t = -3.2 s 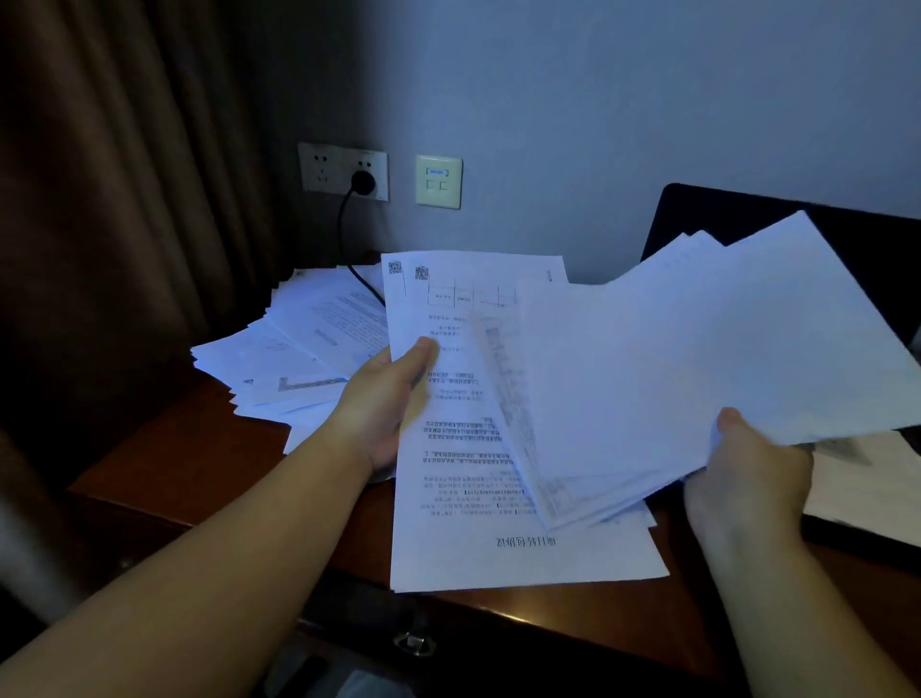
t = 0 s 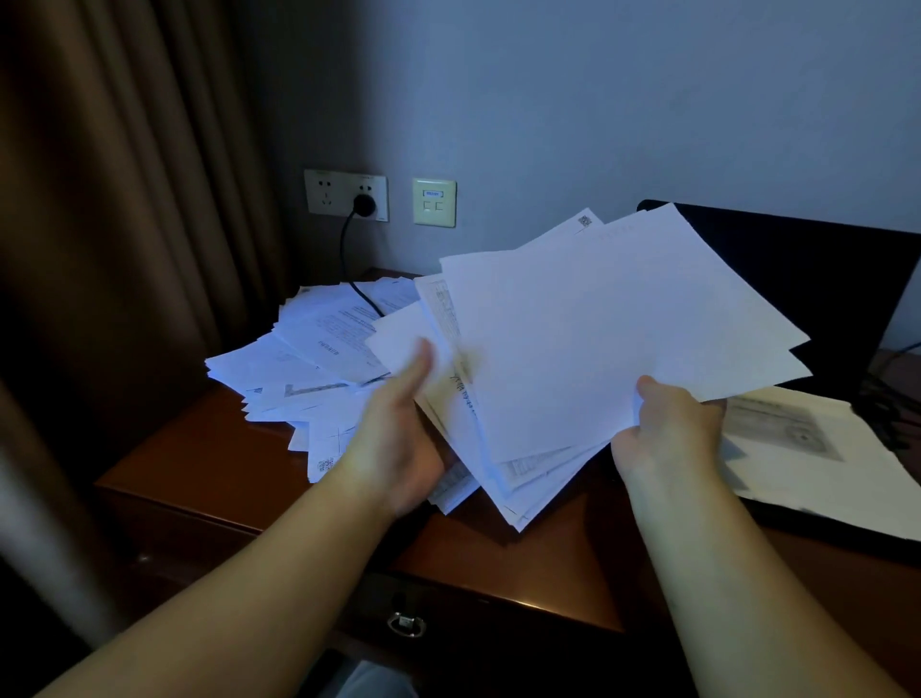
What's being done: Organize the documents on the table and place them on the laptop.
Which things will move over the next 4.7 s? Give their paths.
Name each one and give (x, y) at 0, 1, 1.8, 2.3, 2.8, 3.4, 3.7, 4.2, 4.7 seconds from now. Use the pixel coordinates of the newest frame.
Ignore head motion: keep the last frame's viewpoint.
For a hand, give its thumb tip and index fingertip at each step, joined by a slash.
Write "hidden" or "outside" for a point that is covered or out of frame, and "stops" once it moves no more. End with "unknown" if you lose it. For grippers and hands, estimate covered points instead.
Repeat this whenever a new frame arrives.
stack of papers with blank top sheet: (590, 353) (487, 365) (525, 439) (545, 378) (588, 272) (589, 300) (565, 328) (599, 319) (659, 327)
left hand: (436, 341)/(482, 345) (410, 327)/(437, 302) (446, 329)/(477, 334) (461, 322)/(493, 329) (501, 303)/(457, 244) (504, 336)/(489, 295) (496, 398)/(499, 371) (507, 420)/(501, 392) (540, 363)/(529, 351)
right hand: (633, 382)/(677, 361) (616, 364)/(734, 327) (594, 339)/(578, 344) (641, 321)/(634, 324) (673, 298)/(692, 246) (663, 335)/(675, 302) (638, 388)/(646, 358) (635, 421)/(631, 390) (706, 406)/(691, 412)

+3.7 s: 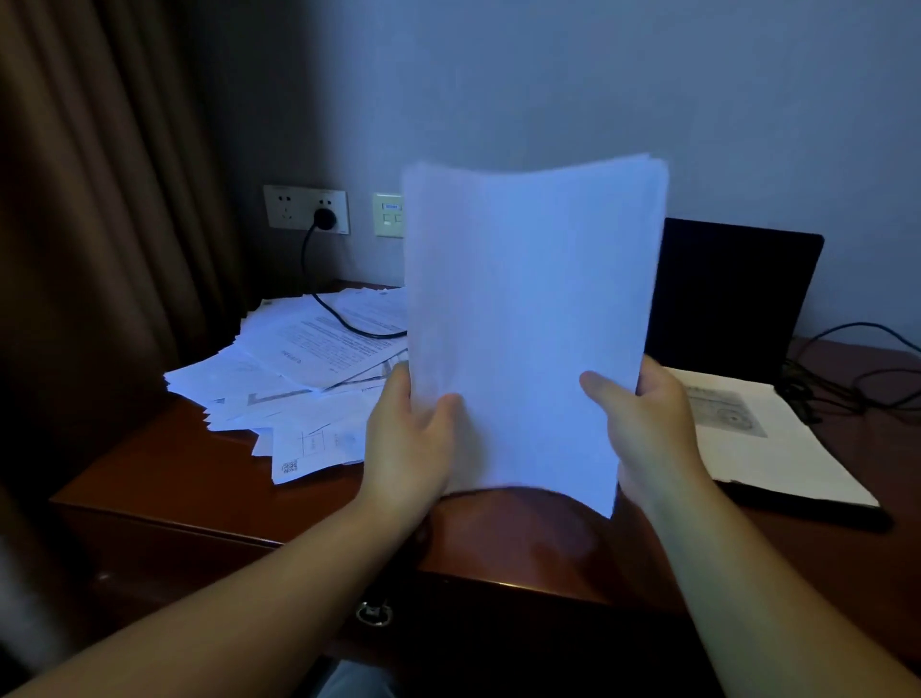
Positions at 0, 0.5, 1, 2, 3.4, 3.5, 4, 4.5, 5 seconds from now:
stack of papers with blank top sheet: (525, 331) (555, 322) (615, 328) (708, 398) (656, 413) stops
stack of stapled printed documents: (319, 343) (319, 343) (319, 343) (319, 343) (319, 343) (319, 343) (261, 295) (258, 304) (266, 294)
left hand: (450, 392)/(450, 365) (462, 413)/(456, 387) (489, 358)/(480, 347) (593, 386)/(597, 397) (384, 329)/(378, 300) (364, 334)/(356, 300) (368, 385)/(368, 354) (359, 386)/(369, 339) (357, 374)/(371, 348)
right hand: (577, 376)/(580, 347) (574, 405)/(569, 377) (638, 390)/(625, 395) (687, 398)/(654, 413) (443, 361)/(441, 321) (417, 359)/(423, 294) (389, 379)/(384, 338) (399, 381)/(376, 327) (393, 378)/(358, 316)

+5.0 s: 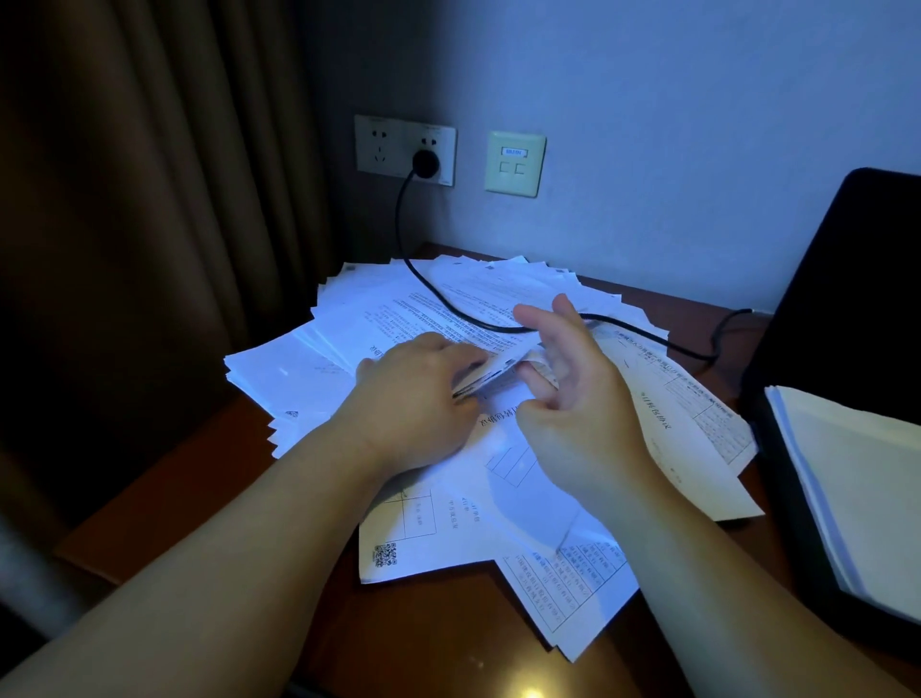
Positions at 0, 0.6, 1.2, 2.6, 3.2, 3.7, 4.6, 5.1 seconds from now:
stack of stapled printed documents: (417, 319) (423, 338) (441, 346) (428, 330) (481, 365) (488, 417) (590, 417) (633, 387)
left hand: (473, 396)/(492, 355) (474, 404)/(506, 374) (428, 438)/(453, 355) (328, 437)/(355, 279) (349, 425)/(393, 359) (402, 403)/(421, 343) (522, 412)/(548, 361) (519, 407)/(545, 355)
right hand: (533, 416)/(500, 321) (531, 415)/(502, 378) (543, 396)/(544, 423) (417, 464)/(458, 274) (586, 386)/(654, 254) (652, 403)/(668, 343) (747, 409)/(737, 375) (797, 418)/(802, 402)

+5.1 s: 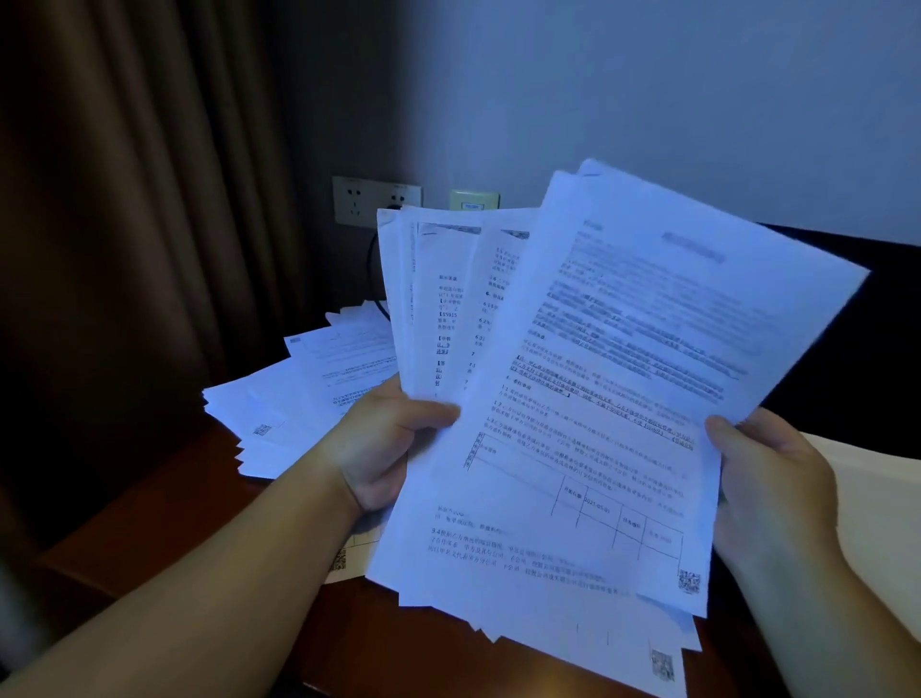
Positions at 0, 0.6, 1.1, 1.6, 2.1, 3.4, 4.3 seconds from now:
stack of stapled printed documents: (583, 410) (591, 411) (573, 413) (582, 428) (583, 440) (587, 417) (706, 400)
left hand: (459, 423)/(482, 378) (460, 404)/(463, 360) (446, 377)/(454, 360) (425, 359)/(458, 364) (450, 408)/(468, 373) (432, 381)/(451, 347) (576, 389)/(565, 329)
right hand: (698, 427)/(696, 412) (687, 417)/(699, 391) (670, 425)/(660, 400) (661, 436)/(653, 409) (661, 445)/(656, 407) (673, 432)/(665, 396) (830, 418)/(846, 364)

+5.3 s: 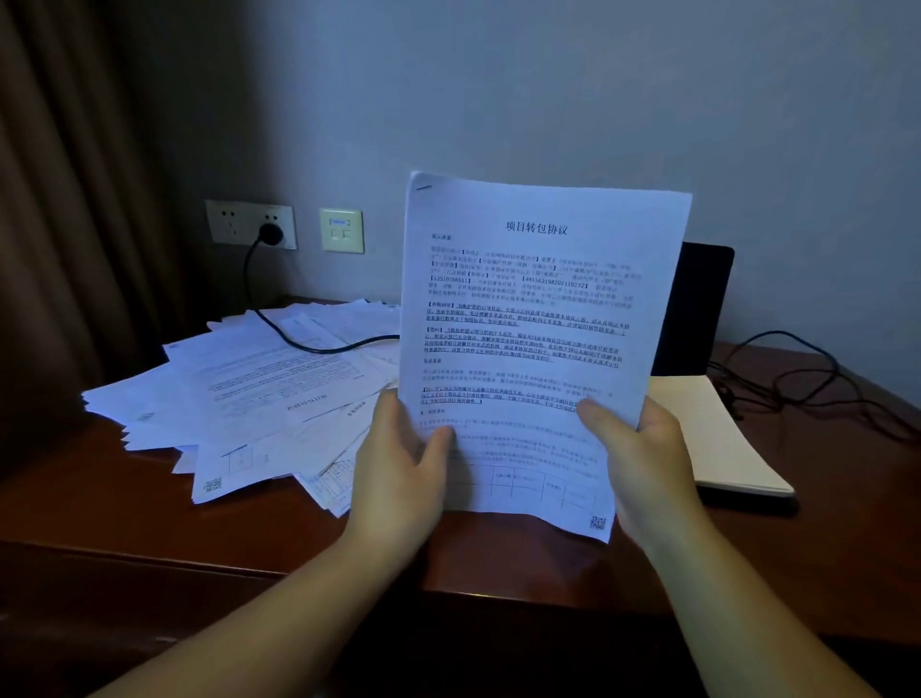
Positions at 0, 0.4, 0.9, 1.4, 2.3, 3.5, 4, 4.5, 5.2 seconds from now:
stack of stapled printed documents: (532, 353) (547, 350) (616, 342) (669, 363) (638, 399) (600, 415) stops
loose bunch of printed documents: (259, 386) (259, 386) (259, 386) (259, 386) (259, 386) (259, 386) (259, 386) (261, 400) (281, 401)
left hand: (445, 426)/(431, 409) (463, 406)/(456, 381) (492, 393)/(494, 390) (542, 384)/(544, 374) (528, 401)/(525, 402) (417, 371)/(417, 347) (345, 360)/(338, 325) (355, 386)/(352, 340) (360, 399)/(363, 391)
right hand: (576, 401)/(569, 381) (598, 404)/(568, 394) (621, 402)/(603, 393) (633, 404)/(614, 384) (610, 399)/(590, 425) (448, 371)/(436, 373) (386, 335)/(423, 274) (416, 320)/(447, 293) (390, 372)/(383, 363)

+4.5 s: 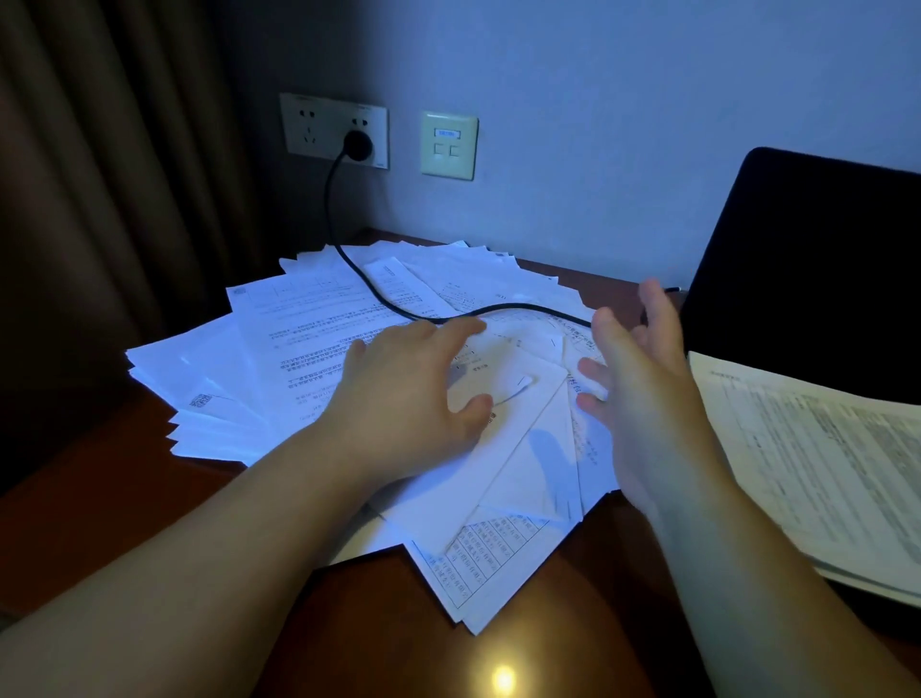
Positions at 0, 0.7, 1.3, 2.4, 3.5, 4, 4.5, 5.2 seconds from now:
loose bunch of printed documents: (338, 360) (362, 366) (391, 366) (414, 431) (422, 356) (479, 380) (490, 404) (511, 397)
left hand: (490, 397)/(481, 318) (496, 418)/(492, 396) (515, 449)/(520, 432) (483, 354)/(495, 242) (410, 279)/(415, 281) (422, 290)/(422, 285) (414, 359)/(433, 326) (395, 354)/(414, 319)
right hand: (607, 309)/(649, 263) (540, 378)/(530, 363) (562, 401)/(554, 351) (597, 405)/(589, 342) (622, 329)/(700, 239) (610, 351)/(609, 327) (619, 352)/(618, 323) (672, 324)/(653, 319)

